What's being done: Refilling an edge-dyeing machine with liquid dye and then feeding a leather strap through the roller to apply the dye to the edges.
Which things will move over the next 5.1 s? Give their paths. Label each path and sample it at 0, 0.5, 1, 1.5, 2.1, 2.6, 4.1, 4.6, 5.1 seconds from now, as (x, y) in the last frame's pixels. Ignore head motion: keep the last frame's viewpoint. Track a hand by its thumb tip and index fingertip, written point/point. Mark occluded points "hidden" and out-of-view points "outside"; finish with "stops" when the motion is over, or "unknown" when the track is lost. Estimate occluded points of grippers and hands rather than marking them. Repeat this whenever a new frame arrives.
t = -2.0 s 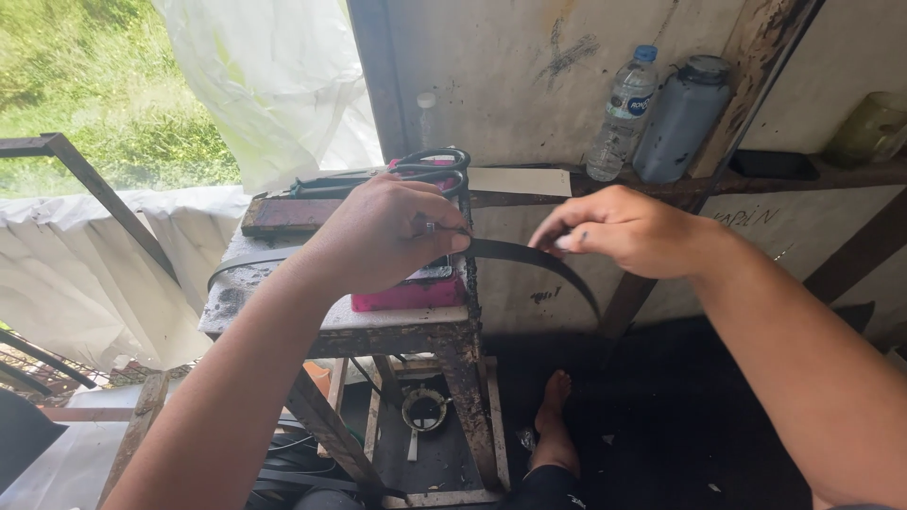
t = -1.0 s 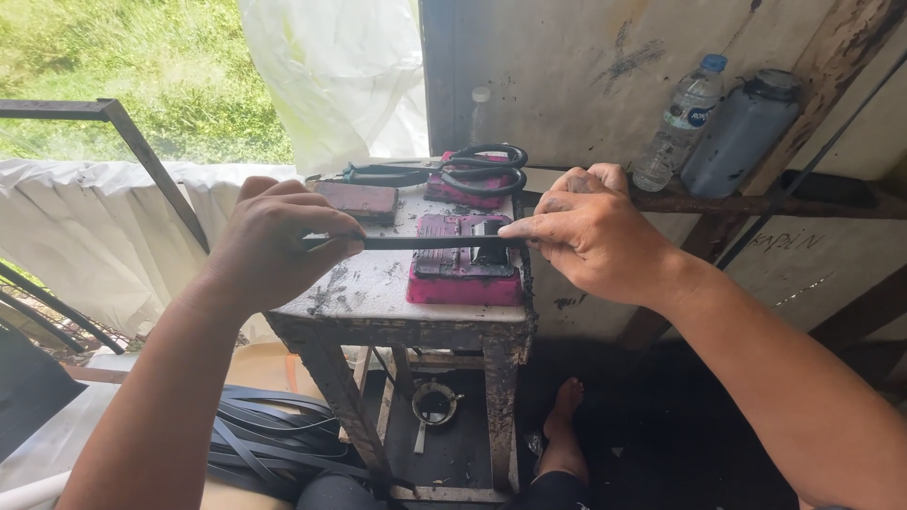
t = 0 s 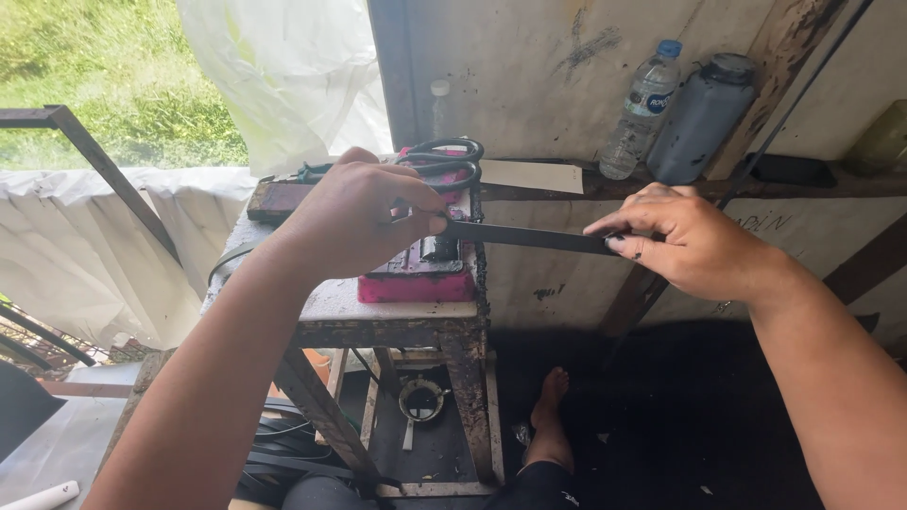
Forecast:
black leather strap: (531, 238) (559, 234) (432, 225) (405, 235) (503, 231) (557, 239) (414, 230) (469, 230) (537, 229)
left hand: (443, 223)/(444, 220) (466, 218)/(477, 210) (305, 234)/(314, 219) (295, 238)/(302, 238) (398, 229)/(396, 243) (441, 223)/(440, 221) (288, 233)/(290, 234) (358, 233)/(354, 237) (427, 229)/(417, 237)
right hand: (618, 241)/(588, 236) (575, 216)/(541, 214) (516, 227)/(494, 218) (506, 224)/(482, 226) (607, 231)/(580, 225) (637, 239)/(608, 234) (499, 231)/(467, 224) (559, 229)/(529, 224) (622, 232)/(599, 223)

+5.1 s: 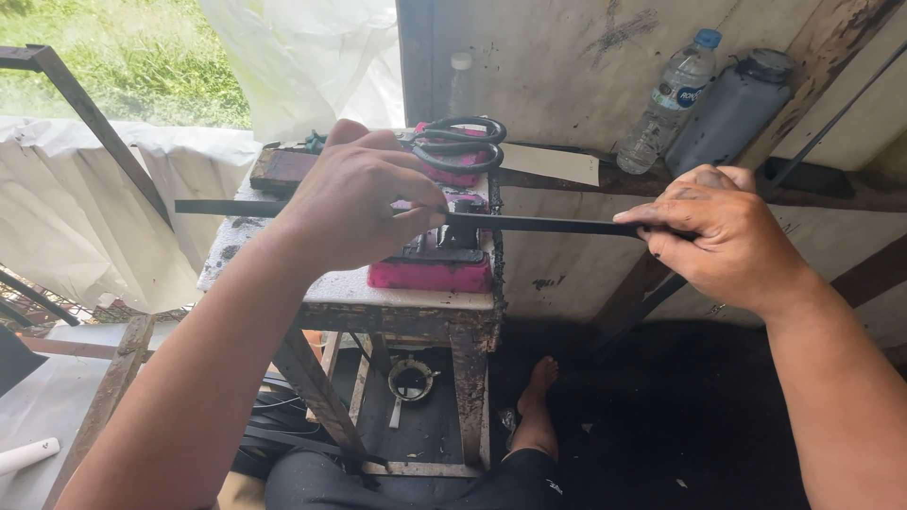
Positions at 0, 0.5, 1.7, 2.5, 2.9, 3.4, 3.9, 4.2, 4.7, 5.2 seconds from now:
black leather strap: (560, 225) (601, 225) (458, 209) (542, 219) (581, 225) (607, 228) (626, 242) (628, 262) (490, 206) (503, 215)
left hand: (445, 217)/(433, 224) (475, 200)/(473, 194) (301, 209)/(303, 208) (406, 211)/(404, 222) (454, 218)/(451, 219) (478, 200)/(475, 201) (500, 187)/(493, 194) (464, 199)/(474, 192) (285, 202)/(294, 201) (312, 206)/(311, 217)
right hand: (646, 235)/(624, 224) (669, 221)/(642, 232) (528, 214)/(501, 206) (618, 225)/(598, 214) (659, 234)/(641, 221) (678, 228)/(649, 229) (620, 202)/(591, 227) (579, 213)/(558, 213) (550, 214)/(526, 202) (564, 220)/(541, 211)

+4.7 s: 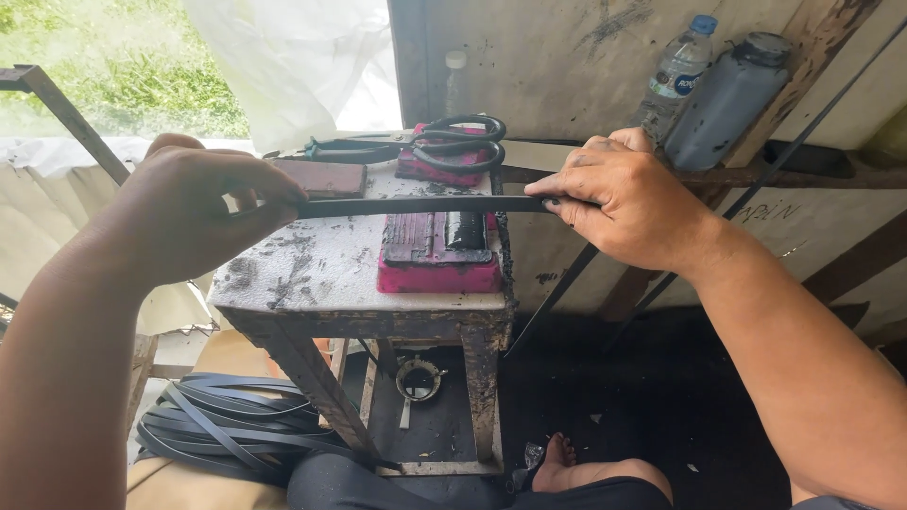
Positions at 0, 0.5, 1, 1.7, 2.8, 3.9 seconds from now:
black leather strap: (496, 204) (510, 212) (580, 213) (624, 211) (599, 210) (658, 217)
left hand: (292, 210)/(300, 209) (318, 213)/(318, 224) (398, 205)/(394, 227) (401, 211)/(399, 225) (358, 195)/(347, 238) (429, 206)/(418, 231)
right hand: (556, 209)/(532, 198) (570, 214)/(547, 206) (653, 214)/(631, 204) (696, 214)/(681, 200) (671, 210)/(651, 199) (731, 211)/(716, 203)

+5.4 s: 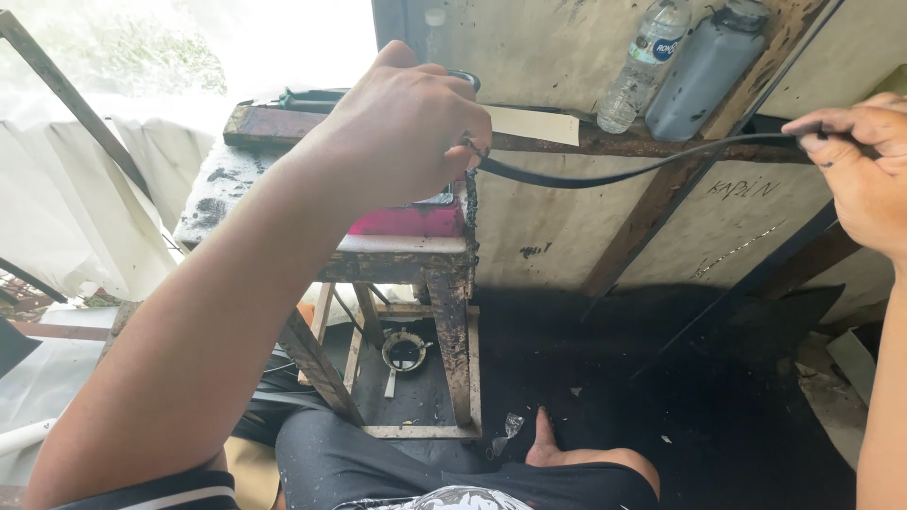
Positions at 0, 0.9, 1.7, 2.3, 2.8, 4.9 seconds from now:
black leather strap: (687, 154) (662, 121) (751, 165) (758, 231) outside hidden
left hand: (469, 155)/(475, 159) (426, 138)/(427, 146) (515, 138)/(508, 148) (634, 138)/(621, 141) outside outside
right hand: (806, 134)/(790, 132) (752, 116)/(738, 117) (797, 181)/(781, 161) (753, 264)/(743, 252) outside unknown

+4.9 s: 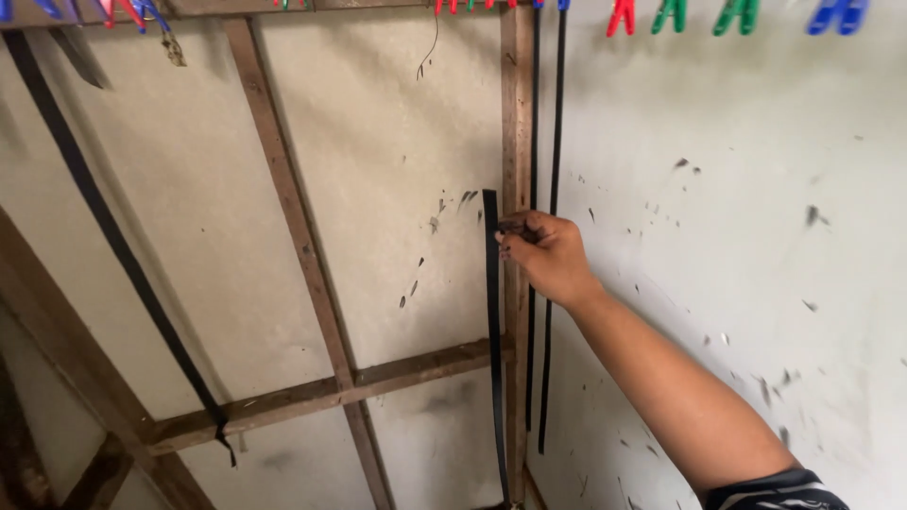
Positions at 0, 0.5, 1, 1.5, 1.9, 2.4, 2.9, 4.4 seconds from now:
black leather strap: (496, 354) (478, 248) (480, 180) (483, 172) (484, 168) (480, 164) (485, 161) (478, 153)
left hand: (367, 489)/(368, 471) (381, 205)/(375, 182) (461, 22)/outside outside outside outside outside outside
right hand: (499, 235)/(496, 239) (483, 118)/(479, 117) (503, 65)/(500, 62) (500, 54)/(494, 54) (495, 58)/(489, 56) (488, 59)/(487, 53) (491, 47)/(488, 38) (479, 28)/(477, 25)

